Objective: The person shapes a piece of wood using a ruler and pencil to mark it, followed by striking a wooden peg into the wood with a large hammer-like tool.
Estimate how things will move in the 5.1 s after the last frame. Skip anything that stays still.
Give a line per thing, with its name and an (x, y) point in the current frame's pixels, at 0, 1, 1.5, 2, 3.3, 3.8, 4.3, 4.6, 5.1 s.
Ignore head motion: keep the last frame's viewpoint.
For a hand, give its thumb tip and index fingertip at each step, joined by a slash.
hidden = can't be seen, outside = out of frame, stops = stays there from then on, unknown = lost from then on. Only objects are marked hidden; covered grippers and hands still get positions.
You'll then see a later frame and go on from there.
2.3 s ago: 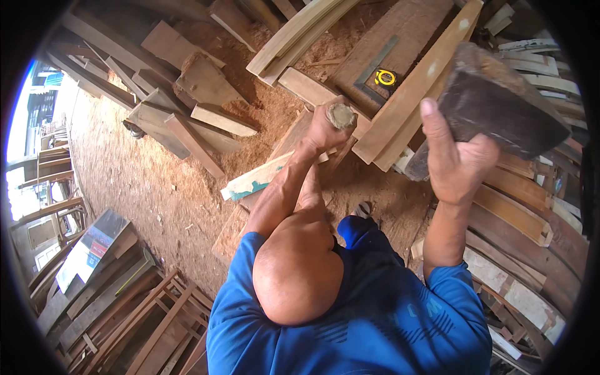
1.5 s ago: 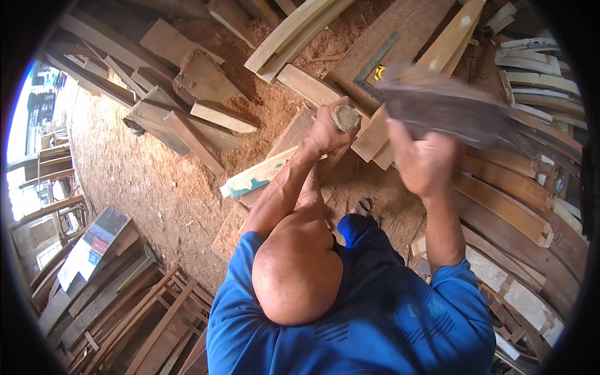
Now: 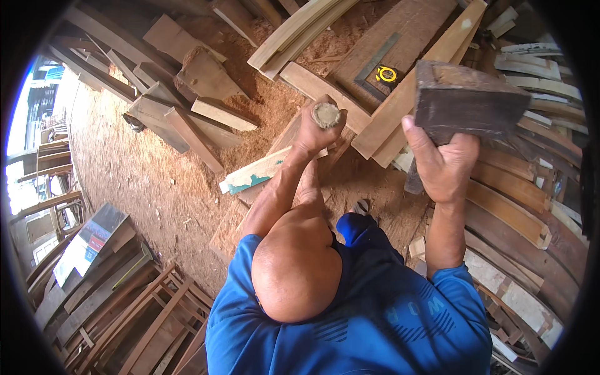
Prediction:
large dark hammer with wedge-shaped head: (461, 108) (358, 110) (442, 117) (465, 120) (397, 136) (394, 152) (393, 173) (398, 175) (400, 171)
chisel with worn wooden handle: (325, 116) (327, 135) (321, 112) (329, 125) (291, 102) (378, 175) (378, 198) (383, 199) (385, 193)
left hand: (345, 113)/(334, 115) (348, 138)/(344, 119) (342, 108)/(330, 113) (347, 123)/(337, 121) (311, 92)/(301, 89) (346, 161)/(347, 129) (320, 160)/(319, 137) (320, 150)/(320, 138) (320, 154)/(314, 137)
right hand: (407, 120)/(412, 111) (360, 136)/(364, 130) (399, 137)/(403, 120) (405, 118)/(410, 103) (364, 155)/(368, 149) (383, 159)/(376, 155) (378, 190)/(375, 190) (385, 190)/(379, 190) (387, 182)/(382, 179)

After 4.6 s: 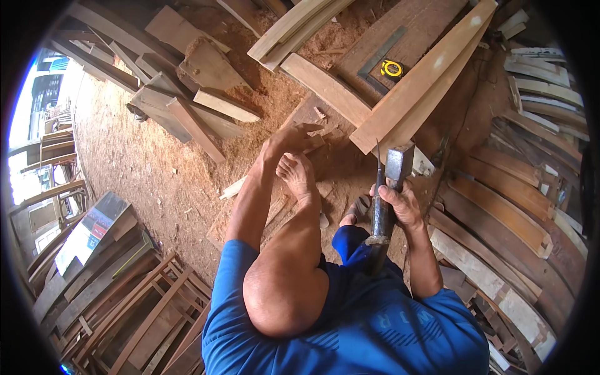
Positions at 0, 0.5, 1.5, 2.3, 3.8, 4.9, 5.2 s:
large dark hammer with wedge-shaped head: (397, 174) (398, 170) (375, 131) (477, 161) (490, 138) (455, 72) (375, 75)
chisel with worn wooden handle: (380, 199) (381, 193) (360, 172) (304, 91) (300, 97) (318, 101) (307, 99)
left hand: (318, 145)/(318, 132) (318, 149)/(312, 131) (338, 180)/(366, 136) (325, 88)/(318, 89) (324, 97)/(317, 97) (336, 103)/(327, 99) (329, 95)/(321, 96)
right hand: (381, 190)/(376, 189) (384, 182)/(379, 178) (360, 137)/(354, 130) (444, 158)/(444, 151) (451, 129)/(432, 120) (367, 87)/(367, 72) (356, 104)/(356, 94)

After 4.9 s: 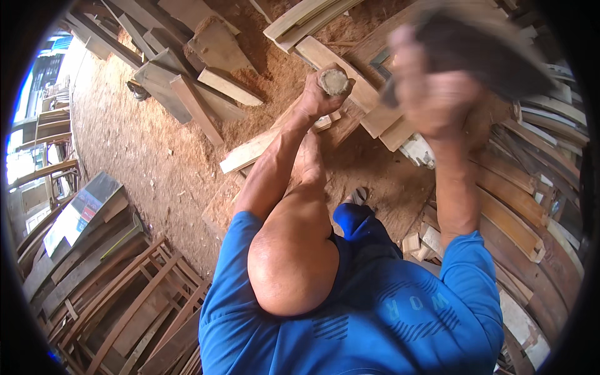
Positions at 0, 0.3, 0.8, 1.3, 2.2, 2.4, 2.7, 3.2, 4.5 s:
large dark hammer with wedge-shaped head: (469, 61) (395, 59) (468, 70) (501, 67) (372, 66) (381, 75) (421, 68) (477, 51) (377, 55)
chisel with worn wooden handle: (333, 82) (322, 80) (324, 71) (327, 79) (330, 88) (307, 70) (311, 66) (327, 74) (337, 88)
left hand: (351, 86)/(342, 81) (344, 78)/(336, 78) (343, 70)/(334, 71) (346, 76)/(339, 77) (345, 89)/(341, 76) (328, 62)/(321, 63) (334, 62)/(325, 64) (344, 71)/(337, 74) (349, 86)/(342, 85)
right hand: (390, 65)/(392, 53) (377, 82)/(376, 74) (419, 72)/(423, 78) (449, 57)/(446, 63) (365, 95)/(365, 87) (361, 101)/(357, 90) (383, 86)/(384, 74) (422, 57)/(426, 52) (379, 79)/(378, 70)

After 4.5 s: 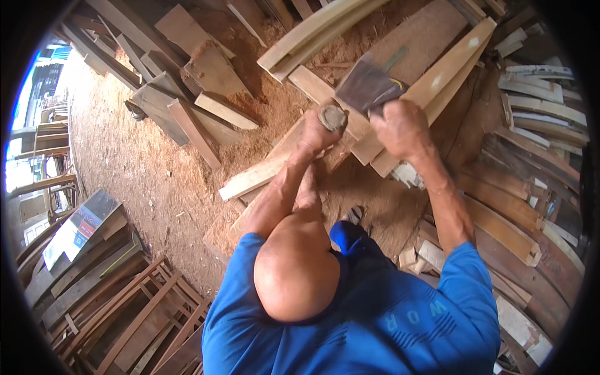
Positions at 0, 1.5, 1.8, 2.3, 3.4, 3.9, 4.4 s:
large dark hammer with wedge-shaped head: (369, 89) (466, 103) (482, 104) (432, 73) (449, 109) (341, 114) (345, 123)
chisel with worn wooden handle: (332, 118) (316, 105) (321, 112) (328, 119) (319, 114) (318, 131) (324, 142)
left hand: (344, 116)/(336, 115) (338, 101)/(329, 104) (339, 108)/(332, 110) (343, 117)/(336, 118) (339, 107)/(331, 110) (344, 125)/(334, 123) (345, 136)/(339, 127)
right hand: (371, 114)/(370, 104) (410, 113)/(415, 108) (419, 106)/(424, 111) (392, 92)/(395, 81) (397, 127)/(403, 126) (362, 137)/(361, 132) (356, 144)/(361, 140)

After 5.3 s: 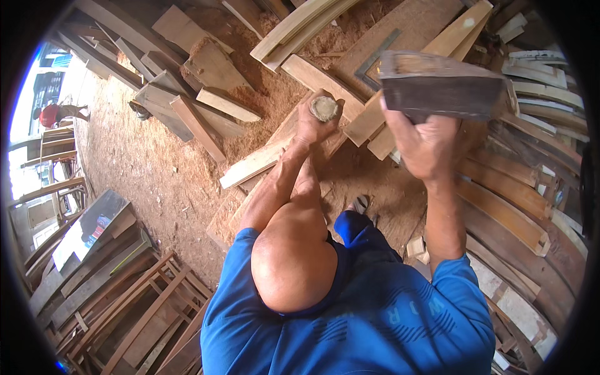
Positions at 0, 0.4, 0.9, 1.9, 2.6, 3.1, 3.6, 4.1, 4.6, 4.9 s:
large dark hammer with wedge-shaped head: (439, 92) (404, 87) (453, 94) (392, 107) (354, 88) (365, 112) (373, 123) (377, 132) (391, 140) (395, 137)
chisel with worn wooden handle: (323, 109) (333, 113) (323, 105) (301, 92) (316, 101) (299, 113) (352, 147) (358, 157) (369, 162) (373, 157)
left hand: (342, 107)/(333, 103) (350, 113)/(341, 107) (343, 103)/(334, 105) (319, 79)/(311, 81) (335, 100)/(329, 94) (321, 94)/(310, 86) (267, 173)/(262, 142) (268, 171)/(267, 157) (323, 135)/(319, 129) (321, 134)/(309, 116)
right hand: (388, 101)/(389, 90) (376, 105)/(374, 93) (398, 96)/(400, 93) (368, 124)/(367, 105) (355, 98)/(358, 95) (341, 128)/(340, 124) (357, 142)/(353, 133) (360, 153)/(357, 146) (374, 154)/(371, 146) (378, 147)/(380, 145)

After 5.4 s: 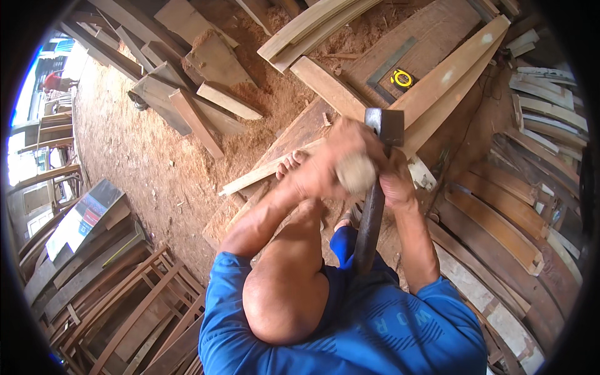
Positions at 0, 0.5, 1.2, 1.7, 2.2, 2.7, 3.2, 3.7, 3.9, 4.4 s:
large dark hammer with wedge-shaped head: (383, 141) (479, 140) (474, 125) (387, 88) (346, 97) (356, 96) (440, 93) (463, 98) (433, 94) (350, 115)
chisel with worn wooden handle: (355, 171) (339, 94) (331, 91) (339, 111) (320, 112) (326, 116) (327, 97) (332, 99) (339, 107) (326, 132)
left hand: (362, 178)/(382, 161) (360, 101)/(352, 96) (351, 92)/(344, 93) (357, 113)/(353, 100) (344, 110)/(343, 102) (349, 117)/(347, 97) (342, 97)/(337, 94) (353, 96)/(343, 100) (355, 106)/(350, 103) (350, 133)/(348, 113)
right hand: (372, 149)/(364, 147) (449, 154)/(443, 133) (445, 141)/(440, 131) (363, 115)/(368, 101) (370, 132)/(367, 121) (363, 112)/(362, 95) (398, 116)/(399, 96) (415, 113)/(419, 98) (395, 114)/(397, 99) (360, 126)/(367, 128)

